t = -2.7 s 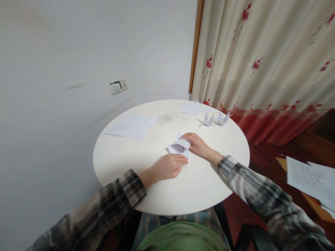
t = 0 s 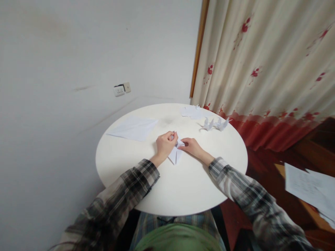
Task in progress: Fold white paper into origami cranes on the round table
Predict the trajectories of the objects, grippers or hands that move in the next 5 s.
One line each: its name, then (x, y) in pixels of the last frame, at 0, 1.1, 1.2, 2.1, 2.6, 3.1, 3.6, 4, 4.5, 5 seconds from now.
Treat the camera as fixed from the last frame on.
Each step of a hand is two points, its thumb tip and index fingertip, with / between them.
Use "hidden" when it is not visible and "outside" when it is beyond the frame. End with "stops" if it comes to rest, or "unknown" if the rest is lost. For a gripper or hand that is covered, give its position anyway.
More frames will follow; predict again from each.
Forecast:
left hand: (175, 133)/(175, 139) (176, 132)/(176, 136) (179, 133)/(177, 136) (180, 137)/(179, 138) stops

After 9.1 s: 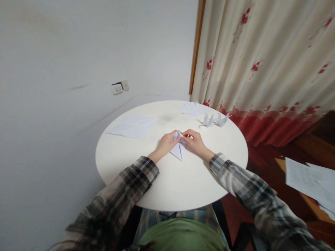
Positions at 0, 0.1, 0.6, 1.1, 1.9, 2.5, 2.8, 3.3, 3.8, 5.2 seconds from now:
left hand: (180, 139)/(181, 134) (180, 139)/(181, 134) (182, 137)/(184, 133) (180, 135)/(182, 135) (179, 134)/(182, 135) (183, 137)/(182, 137) (182, 136)/(181, 137) (179, 131)/(181, 134) stops

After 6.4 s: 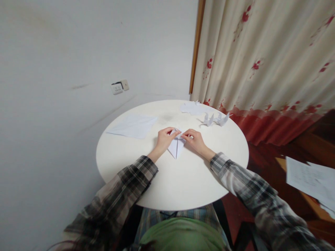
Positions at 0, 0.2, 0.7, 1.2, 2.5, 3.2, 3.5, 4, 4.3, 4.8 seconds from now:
partly folded white origami paper: (176, 144) (175, 144) (175, 144) (174, 144) (175, 144) (176, 144) (177, 143) (179, 141) (179, 134) (179, 133)
left hand: (180, 132)/(179, 133) (179, 130)/(177, 131) (175, 127)/(176, 131) (172, 126)/(172, 129) (179, 133)/(174, 132) (180, 135)/(175, 134) (179, 137)/(176, 134) (174, 131)/(176, 127) (183, 145)/(187, 144) (180, 143)/(187, 142)

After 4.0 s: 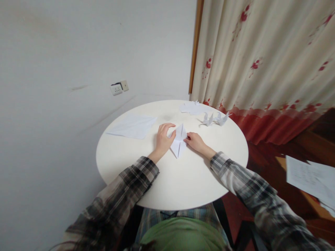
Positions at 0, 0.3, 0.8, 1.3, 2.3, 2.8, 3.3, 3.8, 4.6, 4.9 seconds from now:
partly folded white origami paper: (179, 141) (179, 134) (179, 133) (180, 133) (183, 136) (177, 141) (179, 141) (178, 140) (179, 132) (178, 132)
left hand: (174, 131)/(175, 127) (183, 145)/(187, 144) (180, 143)/(187, 142) (182, 145)/(185, 140) (181, 138)/(180, 140) (175, 139)/(173, 138) (176, 139)/(175, 139) (173, 137)/(175, 135) (182, 144)/(188, 142) (179, 144)/(188, 141)

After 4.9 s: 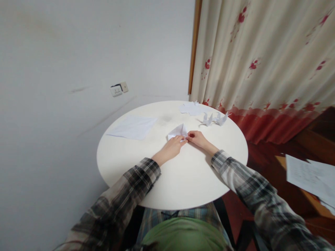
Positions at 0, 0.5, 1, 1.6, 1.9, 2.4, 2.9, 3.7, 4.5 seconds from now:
partly folded white origami paper: (178, 133) (179, 133) (183, 133) (183, 134) (183, 134) (182, 136) (183, 136) (182, 137) (184, 139)
left hand: (180, 144)/(188, 142) (179, 145)/(188, 142) (179, 146)/(187, 143) (182, 147)/(191, 143) (182, 147)/(190, 143) (183, 146)/(188, 145) (183, 148)/(188, 146) (184, 147)/(190, 146) (183, 154)/(188, 156)

